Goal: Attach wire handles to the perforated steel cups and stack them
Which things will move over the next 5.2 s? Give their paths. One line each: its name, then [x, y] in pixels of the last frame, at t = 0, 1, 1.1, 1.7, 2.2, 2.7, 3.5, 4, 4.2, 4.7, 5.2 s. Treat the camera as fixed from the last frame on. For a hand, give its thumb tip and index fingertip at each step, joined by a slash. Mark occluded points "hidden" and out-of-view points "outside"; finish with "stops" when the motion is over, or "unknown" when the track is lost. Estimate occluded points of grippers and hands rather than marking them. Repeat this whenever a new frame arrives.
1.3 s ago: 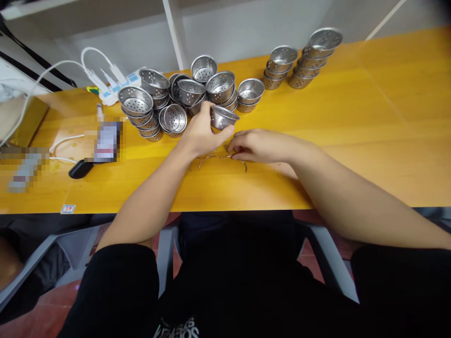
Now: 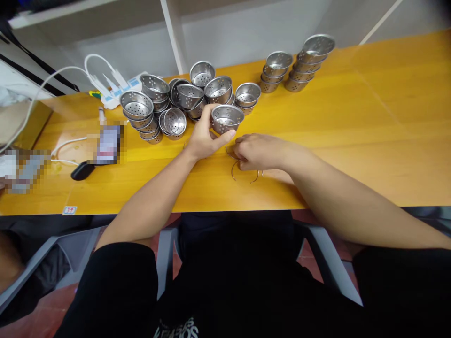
perforated steel cup: [227, 119] [221, 118] [221, 118] [227, 123] [230, 127] [230, 129] [230, 129] [226, 128] [226, 128] [226, 124] [224, 123]
curved wire handle: [231, 153] [248, 131] [247, 130] [237, 113] [238, 117] [238, 119] [234, 123] [230, 131] [229, 131] [228, 127] [226, 129]
left hand: [238, 129]/[226, 105] [239, 130]/[225, 99] [239, 131]/[226, 99] [237, 133]/[224, 107] [238, 146]/[229, 115] [240, 151]/[229, 116] [240, 147]/[231, 119] [238, 144]/[231, 118] [239, 145]/[231, 119] [235, 141]/[227, 113] [234, 141]/[227, 110]
right hand: [242, 162]/[241, 164] [244, 133]/[242, 136] [244, 132]/[243, 136] [234, 112]/[234, 116] [230, 119]/[237, 121] [230, 122]/[238, 122] [225, 119]/[233, 124] [234, 130]/[241, 125] [232, 132]/[240, 127] [228, 120]/[234, 116] [228, 138]/[223, 134]

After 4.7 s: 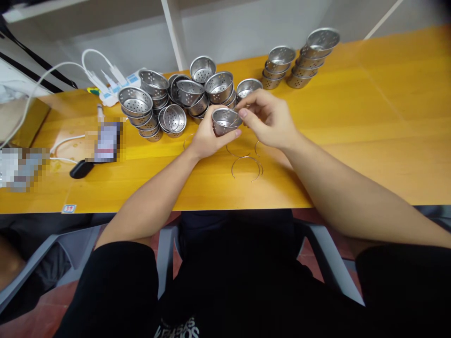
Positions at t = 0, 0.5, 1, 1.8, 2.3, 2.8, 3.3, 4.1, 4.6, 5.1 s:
perforated steel cup: [226, 121] [225, 121] [226, 116] [250, 83] stops
perforated steel cup: [281, 57] [281, 57] [281, 57] [281, 57] [281, 57] [278, 64] [284, 65] [296, 30] [231, 120] [229, 118]
perforated steel cup: [276, 71] [276, 71] [276, 71] [276, 71] [276, 71] [270, 79] [274, 81] [282, 78] stops
perforated steel cup: [271, 83] [271, 83] [271, 83] [271, 83] [271, 83] [267, 90] [269, 93] [275, 94] stops
left hand: [236, 138]/[228, 110] [235, 138]/[227, 107] [237, 135]/[229, 102] [233, 130]/[229, 113] [232, 130]/[229, 115] [232, 131]/[231, 119] [232, 131]/[230, 120] [233, 132]/[231, 123] [240, 139]/[232, 112] [233, 135]/[228, 109]
right hand: [229, 117]/[235, 113] [228, 136]/[224, 131] [228, 128]/[235, 120] [250, 90]/[247, 86] [278, 83]/[281, 57] [272, 85]/[280, 70] [275, 80]/[282, 78] [276, 67]/[297, 60] [230, 138]/[230, 117] [253, 145]/[250, 142]

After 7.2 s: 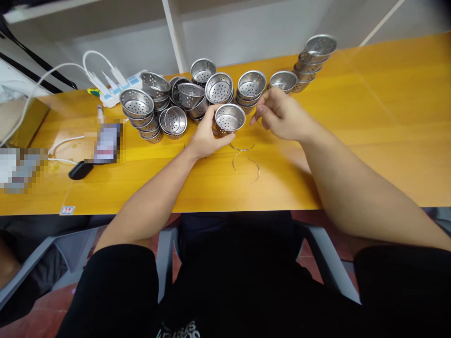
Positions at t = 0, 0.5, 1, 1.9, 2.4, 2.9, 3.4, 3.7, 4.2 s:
perforated steel cup: [230, 119] [227, 120] [224, 120] [230, 126] [232, 129] [228, 127] [229, 128] [229, 128] [227, 124]
curved wire handle: [258, 117] [252, 115] [250, 113] [242, 116] [240, 119] [231, 127] [231, 132] [231, 132] [228, 126]
left hand: [234, 136]/[226, 108] [234, 137]/[227, 107] [235, 139]/[225, 104] [235, 143]/[230, 113] [239, 150]/[232, 117] [238, 144]/[232, 118] [240, 146]/[234, 117] [241, 145]/[234, 116] [236, 141]/[228, 110]
right hand: [245, 108]/[252, 110] [244, 121]/[248, 121] [245, 119]/[249, 119] [230, 118]/[238, 120] [227, 124]/[240, 124] [232, 123]/[235, 125] [236, 135]/[244, 129] [234, 137]/[241, 127] [236, 128]/[236, 121]

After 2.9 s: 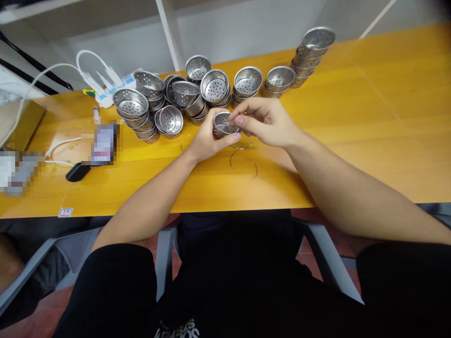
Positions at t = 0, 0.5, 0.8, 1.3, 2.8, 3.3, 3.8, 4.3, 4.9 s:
perforated steel cup: [225, 126] [226, 127] [226, 126] [224, 123] [239, 91] [250, 73] stops
perforated steel cup: [280, 78] [280, 78] [280, 78] [280, 78] [280, 78] [280, 78] [280, 78] [280, 83] [280, 87]
perforated steel cup: [273, 93] [273, 93] [273, 93] hidden hidden hidden hidden hidden [273, 104]
curved wire handle: [227, 126] [227, 130] [227, 131] [225, 125] [239, 97] hidden hidden hidden hidden
left hand: [235, 143]/[229, 116] [237, 144]/[230, 115] [238, 144]/[231, 114] [234, 140]/[225, 109] [233, 131]/[224, 101] [231, 130]/[227, 111] [230, 132]/[228, 114] [229, 133]/[230, 120] [229, 134]/[230, 121]
right hand: [227, 122]/[232, 123] [231, 134]/[240, 128] [229, 136]/[237, 125] [233, 126]/[232, 120] [240, 113]/[246, 100] [250, 84]/[246, 70] [237, 109]/[244, 64] unknown

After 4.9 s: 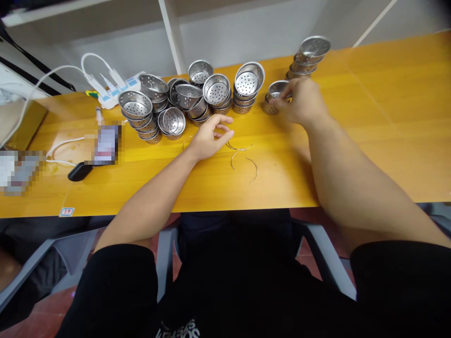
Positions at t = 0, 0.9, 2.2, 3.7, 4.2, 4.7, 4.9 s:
perforated steel cup: [279, 91] [223, 119] [224, 120] [221, 119] [228, 131] [229, 135] [232, 139]
perforated steel cup: [272, 107] hidden [275, 97] stops
curved wire handle: [239, 149] [239, 149] [238, 152] [242, 132] [245, 115] stops
left hand: [230, 135]/[231, 123] [233, 133]/[220, 99] [228, 137]/[219, 103] [229, 138]/[221, 104] [236, 153]/[234, 115] [237, 160]/[239, 123] [239, 164]/[243, 126]
right hand: [270, 102]/[275, 102] [243, 122]/[245, 117] [247, 152]/[243, 150] [244, 141]/[242, 134] [243, 112]/[244, 113] [247, 96]/[248, 99] [246, 98]/[248, 97]

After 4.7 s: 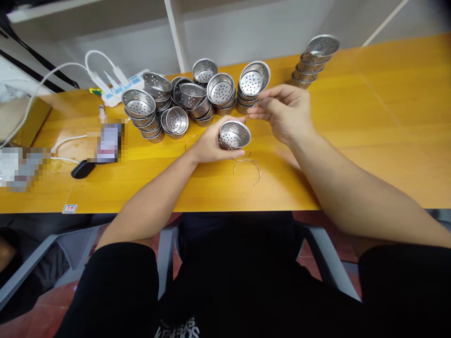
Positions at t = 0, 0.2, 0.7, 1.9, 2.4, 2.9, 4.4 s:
perforated steel cup: [234, 136] [237, 140] [230, 130] [228, 123] [227, 120] [231, 125] [232, 128]
curved wire handle: [248, 113] [247, 115] [245, 112] [245, 106] [246, 104] [242, 115] [234, 132]
left hand: [240, 160]/[243, 123] [241, 164]/[246, 126] [238, 151]/[238, 117] [234, 141]/[227, 103] [236, 139]/[226, 103] [237, 143]/[230, 111] [241, 143]/[235, 116]
right hand: [252, 96]/[253, 99] [251, 98]/[252, 97] [241, 115]/[241, 112] [245, 112]/[246, 112] [244, 112]/[247, 110] [234, 123]/[239, 121] [236, 136]/[246, 128]

